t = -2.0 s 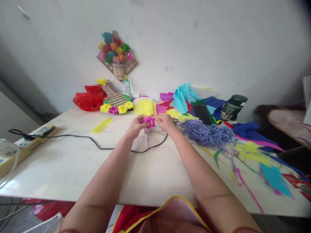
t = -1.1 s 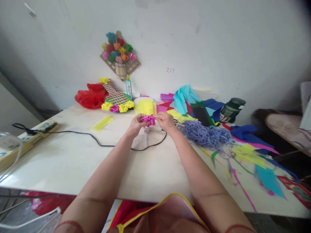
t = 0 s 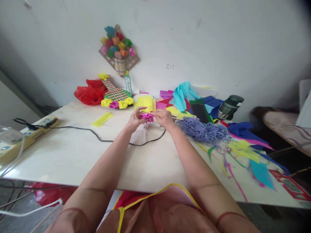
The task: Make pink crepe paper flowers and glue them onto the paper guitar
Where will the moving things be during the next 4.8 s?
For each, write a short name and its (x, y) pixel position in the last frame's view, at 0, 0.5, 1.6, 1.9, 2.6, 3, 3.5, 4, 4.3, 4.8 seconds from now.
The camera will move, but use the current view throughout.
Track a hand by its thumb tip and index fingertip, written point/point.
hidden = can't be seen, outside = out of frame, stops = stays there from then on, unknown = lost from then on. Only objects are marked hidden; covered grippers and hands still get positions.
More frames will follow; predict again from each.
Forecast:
pink crepe paper flower: (148, 117) (147, 117) (145, 117) (145, 116) (142, 115) (140, 114) (140, 113) (140, 113) stops
white hot glue gun: (152, 125) (152, 125) (152, 125) (152, 125) (152, 125) (152, 125) (147, 123) (162, 110) (163, 106) (163, 108)
thin wooden stick: (178, 117) (178, 118) (177, 119) (177, 120) (183, 123) (184, 129) stops
left hand: (149, 121)/(146, 109) (150, 121)/(149, 112) (147, 119)/(146, 113) (147, 119)/(146, 113) (146, 117)/(143, 112) (144, 115)/(141, 110) (143, 115)/(140, 109) (143, 116)/(141, 110) (144, 116)/(142, 110) (146, 117)/(143, 111)
right hand: (153, 115)/(150, 116) (153, 115)/(151, 113) (154, 116)/(150, 114) (153, 115)/(150, 114) (162, 116)/(162, 117) (162, 119)/(160, 117) (154, 127)/(151, 121) (163, 116)/(164, 114) (161, 115)/(164, 116) (161, 116)/(164, 117)

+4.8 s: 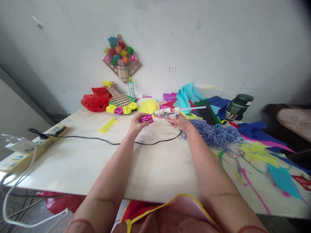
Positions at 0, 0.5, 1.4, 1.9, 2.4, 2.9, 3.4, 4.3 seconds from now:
pink crepe paper flower: (147, 119) (148, 120) (148, 119) (148, 120) (148, 119) (144, 117) (145, 117) (153, 123)
white hot glue gun: (168, 113) (168, 113) (169, 113) (169, 113) (169, 113) (169, 113) (153, 127) (159, 128)
left hand: (151, 121)/(148, 115) (152, 122)/(149, 116) (152, 121)/(149, 115) (152, 121)/(150, 116) (152, 121)/(149, 116) (147, 119)/(143, 113) (147, 119)/(143, 113) (156, 125)/(153, 119)
right hand: (166, 120)/(170, 121) (166, 121)/(171, 122) (166, 121)/(170, 122) (166, 121)/(168, 121) (166, 121)/(167, 120) (165, 119)/(167, 117) (159, 130)/(155, 124) (158, 119)/(157, 120)

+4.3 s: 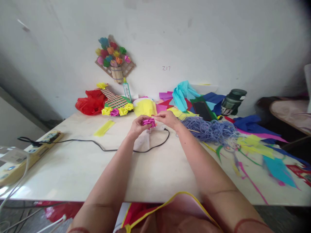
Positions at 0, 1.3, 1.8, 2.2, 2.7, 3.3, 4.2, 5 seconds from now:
pink crepe paper flower: (149, 123) (149, 123) (149, 122) (143, 120) (141, 120) (143, 122) (144, 122) (146, 123)
thin wooden stick: (187, 129) (185, 128) (187, 129) (166, 119) (165, 118) (159, 117) stops
left hand: (152, 125)/(150, 119) (152, 126)/(151, 118) (151, 125)/(149, 118) (145, 120)/(143, 115) (144, 121)/(142, 116) (146, 123)/(144, 118) (147, 124)/(145, 118) (149, 125)/(146, 119)
right hand: (154, 118)/(153, 120) (155, 120)/(153, 120) (157, 118)/(154, 117) (175, 125)/(174, 125) (172, 120)/(170, 120) (161, 116)/(160, 117) stops

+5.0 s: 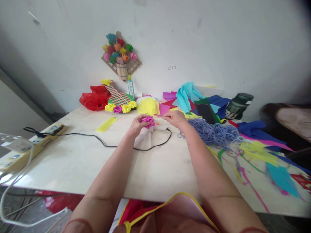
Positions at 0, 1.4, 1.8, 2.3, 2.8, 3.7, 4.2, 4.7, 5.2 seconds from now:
pink crepe paper flower: (148, 122) (149, 121) (148, 120) (147, 118) (148, 119) (149, 117) (153, 115) (151, 118) (143, 118)
thin wooden stick: (163, 116) (168, 117) (168, 116) (171, 115) (177, 121) (187, 133) (187, 133) (187, 133) (168, 116)
left hand: (151, 123)/(149, 117) (151, 123)/(150, 117) (150, 122)/(149, 116) (148, 120)/(146, 113) (148, 119)/(147, 114) (141, 112)/(147, 112) (143, 113)/(150, 112) (141, 115)/(149, 113) (135, 115)/(141, 114)
right hand: (162, 117)/(162, 117) (163, 119)/(162, 119) (165, 117)/(165, 118) (165, 114)/(165, 117) (173, 124)/(172, 124) (152, 123)/(153, 109) (154, 122)/(153, 109) (154, 124)/(151, 112) (171, 118)/(169, 116)

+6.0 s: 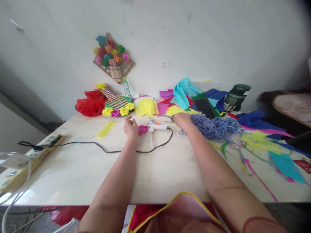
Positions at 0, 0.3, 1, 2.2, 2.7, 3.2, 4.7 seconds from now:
thin wooden stick: (168, 117) (169, 117) (157, 116) (154, 133) (151, 133) (154, 132) (154, 132)
left hand: (133, 120)/(132, 117) (137, 120)/(137, 118) (151, 117)/(153, 117) (155, 119)/(153, 122) (157, 120)/(157, 123) (161, 121)/(160, 124) (160, 121)/(159, 124)
right hand: (174, 119)/(175, 120) (172, 121)/(175, 122) (157, 118)/(163, 122) (175, 107)/(173, 108) (178, 116)/(176, 115) (187, 124)/(184, 124) (183, 119)/(181, 118)

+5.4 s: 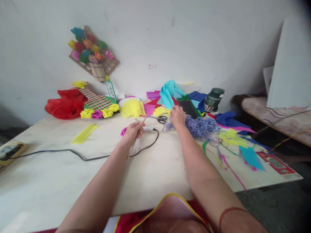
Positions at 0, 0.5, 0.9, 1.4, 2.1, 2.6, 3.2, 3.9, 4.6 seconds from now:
small yellow crepe paper strip: (165, 111) (158, 106) (156, 107) (146, 117) (142, 123) (145, 121) (144, 120) (150, 113) (147, 117)
left hand: (145, 123)/(145, 126) (144, 123)/(144, 126) (144, 123)/(144, 126) (141, 121)/(142, 123) (139, 121)/(139, 123) (138, 120)/(139, 123) (140, 121)/(140, 124) (145, 123)/(144, 127) (144, 124)/(144, 127)
right hand: (172, 113)/(170, 114) (160, 102)/(160, 104) (157, 106)/(158, 106) (148, 115)/(148, 114) (145, 123)/(146, 125) (154, 121)/(155, 122) (142, 118)/(142, 115) (152, 111)/(155, 112) (149, 117)/(146, 113)

